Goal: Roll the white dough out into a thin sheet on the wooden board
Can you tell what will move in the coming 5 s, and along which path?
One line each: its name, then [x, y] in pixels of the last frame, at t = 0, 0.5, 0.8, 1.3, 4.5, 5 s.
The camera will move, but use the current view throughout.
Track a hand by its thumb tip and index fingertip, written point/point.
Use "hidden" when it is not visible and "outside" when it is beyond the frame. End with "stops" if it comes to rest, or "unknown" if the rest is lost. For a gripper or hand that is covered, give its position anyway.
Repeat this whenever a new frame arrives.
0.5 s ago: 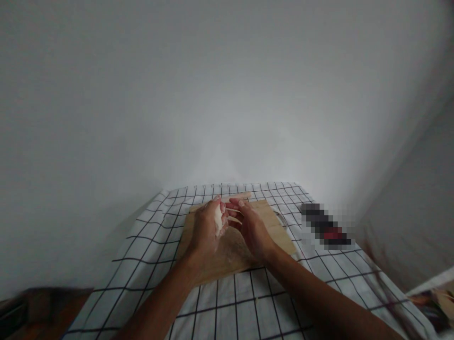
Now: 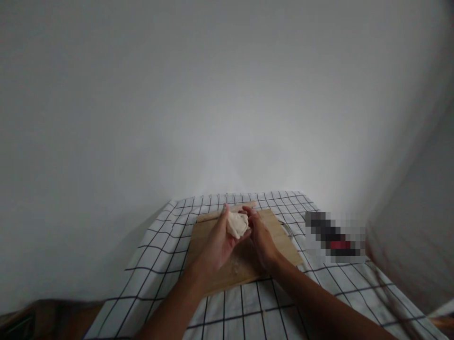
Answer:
white dough ball: [238, 225] [228, 237] [237, 222] [245, 243] hidden [256, 257]
left hand: [231, 207]/[244, 211] [235, 210]/[233, 225] [228, 207]/[241, 212] [245, 222]/[248, 222] unknown
right hand: [254, 210]/[242, 209] [252, 211]/[238, 215] [257, 208]/[245, 208] [261, 209]/[243, 211] [250, 213]/[220, 234] [269, 200]/[258, 190]

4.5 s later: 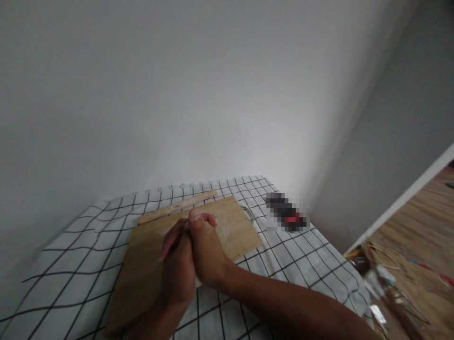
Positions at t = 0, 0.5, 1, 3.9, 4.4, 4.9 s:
white dough ball: hidden [209, 255] [183, 234] [169, 228] [170, 234] [188, 227]
right hand: [197, 207]/[160, 239] [222, 189]/[210, 178] [205, 205]/[184, 209] [184, 229]/[180, 221] [178, 241]/[183, 212] [177, 251]/[188, 202]

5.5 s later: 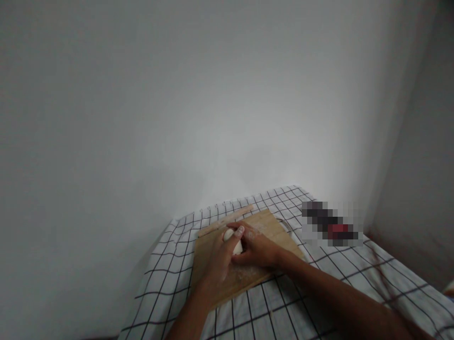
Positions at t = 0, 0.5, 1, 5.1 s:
right hand: [233, 261]/[227, 226] [237, 269]/[226, 225] [232, 249]/[233, 234] [242, 221]/[232, 216]

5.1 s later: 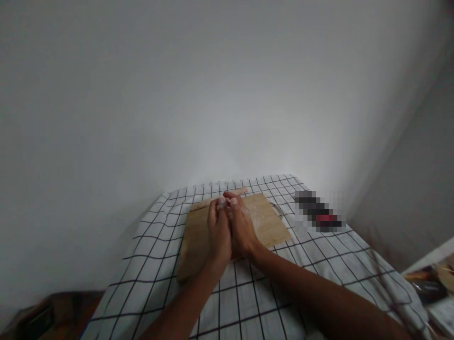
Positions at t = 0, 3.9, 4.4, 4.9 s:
right hand: [237, 200]/[226, 195] [228, 211]/[230, 208] [233, 204]/[226, 204] [250, 196]/[230, 199]

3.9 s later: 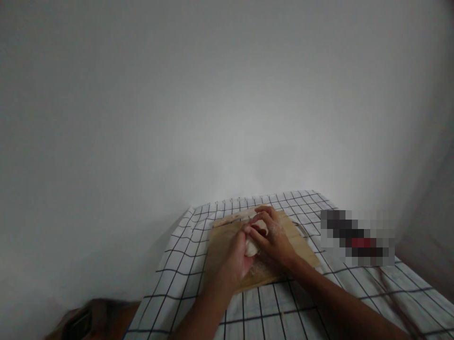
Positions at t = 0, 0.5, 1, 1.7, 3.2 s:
white dough ball: [253, 244] [253, 246] [261, 248] hidden hidden
left hand: [255, 221]/[258, 223] [252, 221]/[256, 222] [259, 224]/[256, 219] [251, 220]/[270, 220] [234, 224]/[245, 213]
right hand: [251, 228]/[253, 225] [256, 221]/[249, 220] [273, 213]/[253, 215] [242, 237]/[228, 242] [226, 264]/[225, 234]

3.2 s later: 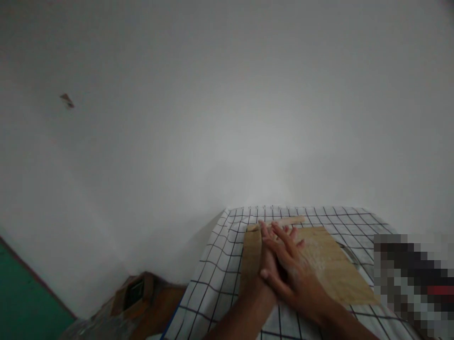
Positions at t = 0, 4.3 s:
left hand: [275, 230]/[285, 221] [294, 226]/[308, 234]
right hand: [268, 268]/[266, 239] [302, 231]/[291, 239]

